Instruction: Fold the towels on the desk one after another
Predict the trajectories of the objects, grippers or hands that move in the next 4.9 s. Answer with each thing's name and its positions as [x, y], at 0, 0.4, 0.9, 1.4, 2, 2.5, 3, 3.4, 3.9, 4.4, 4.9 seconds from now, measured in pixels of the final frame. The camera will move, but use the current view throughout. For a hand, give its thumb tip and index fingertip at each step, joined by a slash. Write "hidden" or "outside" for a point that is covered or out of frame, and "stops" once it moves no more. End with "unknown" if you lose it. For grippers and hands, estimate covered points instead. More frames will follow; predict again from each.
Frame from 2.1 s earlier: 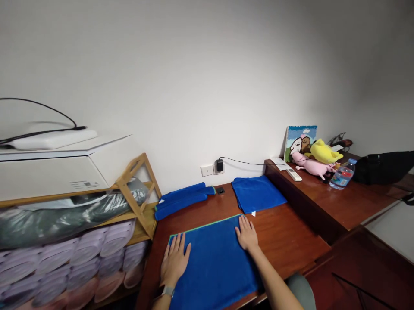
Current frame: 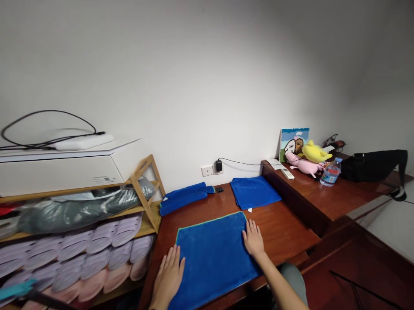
blue towel with green trim: [212, 257] [212, 257] [212, 257] [212, 257] [212, 257] [212, 257] [215, 249] [226, 246] [251, 186] [253, 193] [253, 193]
left hand: [185, 259]/[181, 245] [194, 268]/[191, 252] [208, 247]/[208, 235] [183, 246]/[177, 237] [187, 246]/[183, 235] [179, 236]/[176, 235] [188, 223]/[185, 229] [190, 220]/[186, 221] [228, 170]/[227, 171] [185, 232]/[185, 228] [167, 241]/[165, 236]
right hand: [242, 231]/[246, 221] [233, 247]/[235, 234] [224, 232]/[225, 221] [243, 221]/[246, 213] [238, 227]/[239, 218] [249, 215]/[249, 215] [239, 213]/[241, 216] [260, 208]/[261, 206] [270, 167]/[267, 165] [262, 217]/[258, 217] [203, 203]/[199, 204]

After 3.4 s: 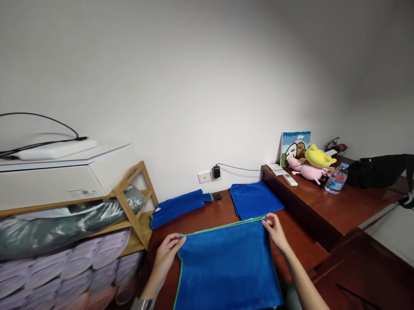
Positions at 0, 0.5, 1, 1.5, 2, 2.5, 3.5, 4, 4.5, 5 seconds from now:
blue towel with green trim: [226, 267] [252, 194] [254, 201] stops
plain blue towel: [178, 206] [178, 206] [178, 206] [178, 206] [173, 209] [167, 186] [218, 235] [208, 299] [212, 298] [212, 303]
left hand: [185, 237]/[180, 236] [227, 177]/[226, 178] [179, 248]/[180, 242] [158, 260]/[156, 253] [157, 264]/[156, 256] [157, 264]/[157, 255] [138, 283]/[169, 250] outside unknown
right hand: [263, 220]/[264, 218] [273, 173]/[269, 170] [264, 229]/[261, 228] [200, 214]/[195, 215] [169, 205]/[164, 204] [173, 171]/[171, 172] [276, 154]/[274, 153] [266, 243]/[262, 237] [260, 255]/[255, 244] [262, 256]/[257, 244]

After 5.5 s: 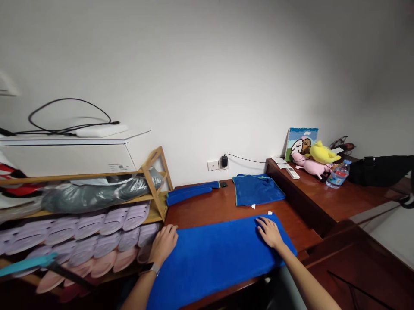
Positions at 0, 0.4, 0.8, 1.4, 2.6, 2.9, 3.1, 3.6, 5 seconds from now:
plain blue towel: [219, 257] [223, 245] stops
left hand: [173, 231]/[176, 226] [176, 234]/[176, 224] [179, 233]/[177, 223] [181, 233]/[178, 222] [177, 232]/[174, 223] [181, 231]/[179, 221] [181, 231]/[178, 221] [181, 229]/[178, 220] [187, 251]/[187, 237]
right hand: [258, 226]/[255, 219] [256, 220]/[255, 213] [257, 216]/[257, 208] [217, 225]/[216, 215] [271, 213]/[272, 206] [228, 219]/[227, 210] [220, 223]/[220, 213] [268, 210]/[270, 204] [217, 241]/[216, 229]

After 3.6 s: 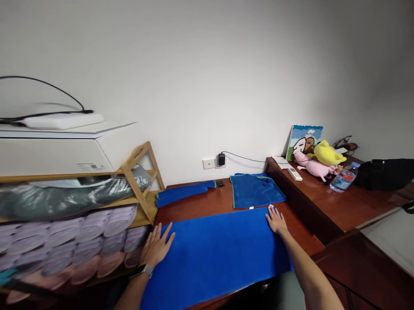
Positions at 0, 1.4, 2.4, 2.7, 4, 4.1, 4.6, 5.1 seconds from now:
left hand: [173, 235]/[169, 224] [178, 261]/[179, 245] [152, 275]/[152, 258] [179, 249]/[180, 235] [171, 241]/[169, 228] [172, 241]/[170, 227] [173, 240]/[170, 228] [192, 251]/[193, 237]
right hand: [268, 214]/[269, 207] [211, 251]/[211, 237] [267, 242]/[268, 229] [244, 235]/[243, 225] [225, 225]/[226, 214] [237, 220]/[238, 211] [268, 216]/[271, 208] [202, 246]/[202, 232]

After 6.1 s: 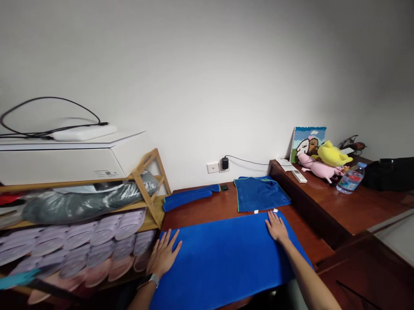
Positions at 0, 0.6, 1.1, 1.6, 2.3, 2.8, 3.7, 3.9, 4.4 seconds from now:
left hand: [180, 242]/[177, 230] [202, 241]/[201, 228] [172, 268]/[172, 252] [190, 268]/[189, 250] [182, 245]/[182, 234] [182, 242]/[179, 230] [177, 244]/[175, 232] stops
right hand: [265, 220]/[268, 212] [259, 224]/[260, 214] [225, 252]/[225, 237] [229, 256]/[229, 240] [250, 230]/[249, 221] [274, 220]/[275, 212] [268, 220]/[269, 212] [232, 229]/[232, 218] [261, 221]/[262, 213]

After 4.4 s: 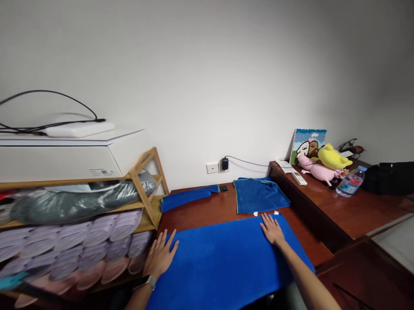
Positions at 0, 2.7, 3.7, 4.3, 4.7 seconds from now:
plain blue towel: [223, 261] [221, 260] [184, 289] [169, 294] [164, 276]
left hand: [176, 243]/[173, 231] [284, 261]/[286, 266] unknown
right hand: [260, 224]/[261, 215] [271, 205]/[272, 208] [157, 246]/[154, 249] [158, 232]/[163, 228] [216, 207]/[216, 203]

